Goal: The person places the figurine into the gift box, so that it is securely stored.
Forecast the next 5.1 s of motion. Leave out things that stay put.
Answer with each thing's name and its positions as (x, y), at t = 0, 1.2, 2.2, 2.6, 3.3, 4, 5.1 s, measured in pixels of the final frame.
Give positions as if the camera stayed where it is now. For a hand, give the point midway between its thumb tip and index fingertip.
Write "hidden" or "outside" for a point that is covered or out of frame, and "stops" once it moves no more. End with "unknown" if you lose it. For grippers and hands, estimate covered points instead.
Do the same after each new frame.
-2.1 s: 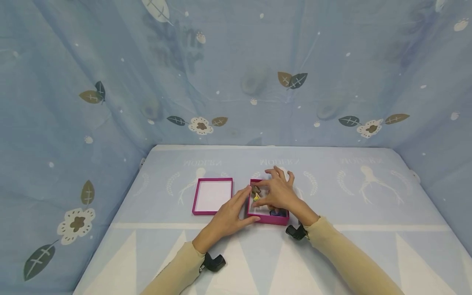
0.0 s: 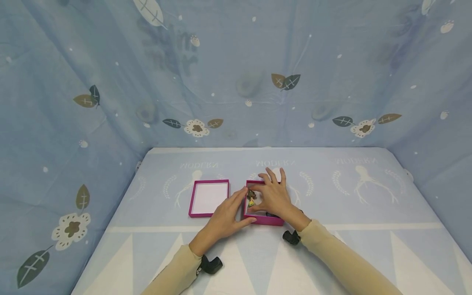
right hand: (247, 200) (246, 198) (265, 197) (291, 202) (301, 215) (302, 224) (297, 223)

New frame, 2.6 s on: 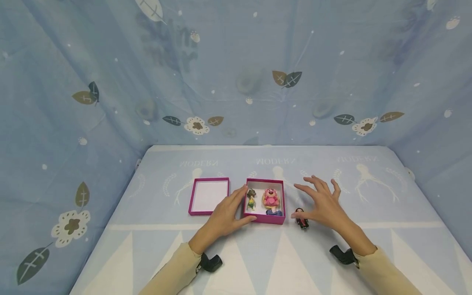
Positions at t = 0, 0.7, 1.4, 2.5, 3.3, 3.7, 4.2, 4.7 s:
figurine with long black hair: (301, 218) (301, 218) (302, 218) (302, 218) (304, 212) (300, 209) (285, 199) (272, 193)
right hand: (292, 201) (301, 214) (302, 223) (298, 221) (300, 216) (296, 212) (283, 202) (268, 195)

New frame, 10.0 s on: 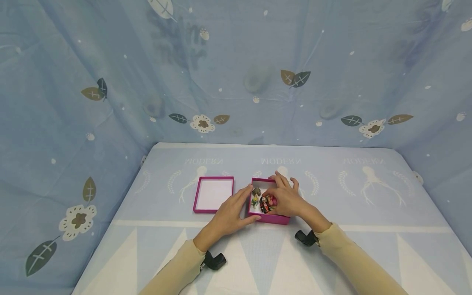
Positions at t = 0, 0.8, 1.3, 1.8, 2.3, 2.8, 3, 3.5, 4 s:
right hand: (264, 207) (263, 206) (261, 202) (259, 191) (236, 202) (216, 204) (215, 204) (210, 201) (210, 201)

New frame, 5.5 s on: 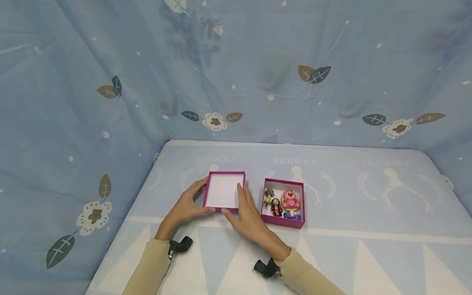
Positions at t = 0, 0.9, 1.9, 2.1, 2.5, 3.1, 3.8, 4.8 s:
magenta gift box lid: (224, 192) (242, 179) (279, 173) (282, 172) (284, 168) (288, 165) (291, 163) (288, 167)
left hand: (210, 194) (226, 181) (260, 177) (261, 176) (262, 176) stops
right hand: (229, 197) (252, 184) (294, 182) (297, 181) (300, 177) (305, 174) (311, 176) (306, 179)

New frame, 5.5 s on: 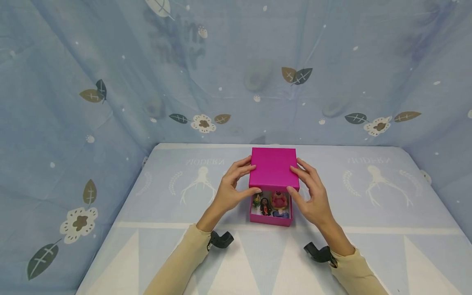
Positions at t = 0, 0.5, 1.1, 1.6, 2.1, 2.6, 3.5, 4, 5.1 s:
magenta gift box lid: (274, 169) (273, 172) (273, 187) (274, 194) stops
left hand: (255, 179) (254, 182) (254, 198) (256, 205) (256, 206) (255, 207) (256, 212) (255, 215) (256, 209)
right hand: (288, 180) (285, 183) (286, 200) (285, 205) (285, 209) (283, 210) (284, 214) (283, 216) (283, 210)

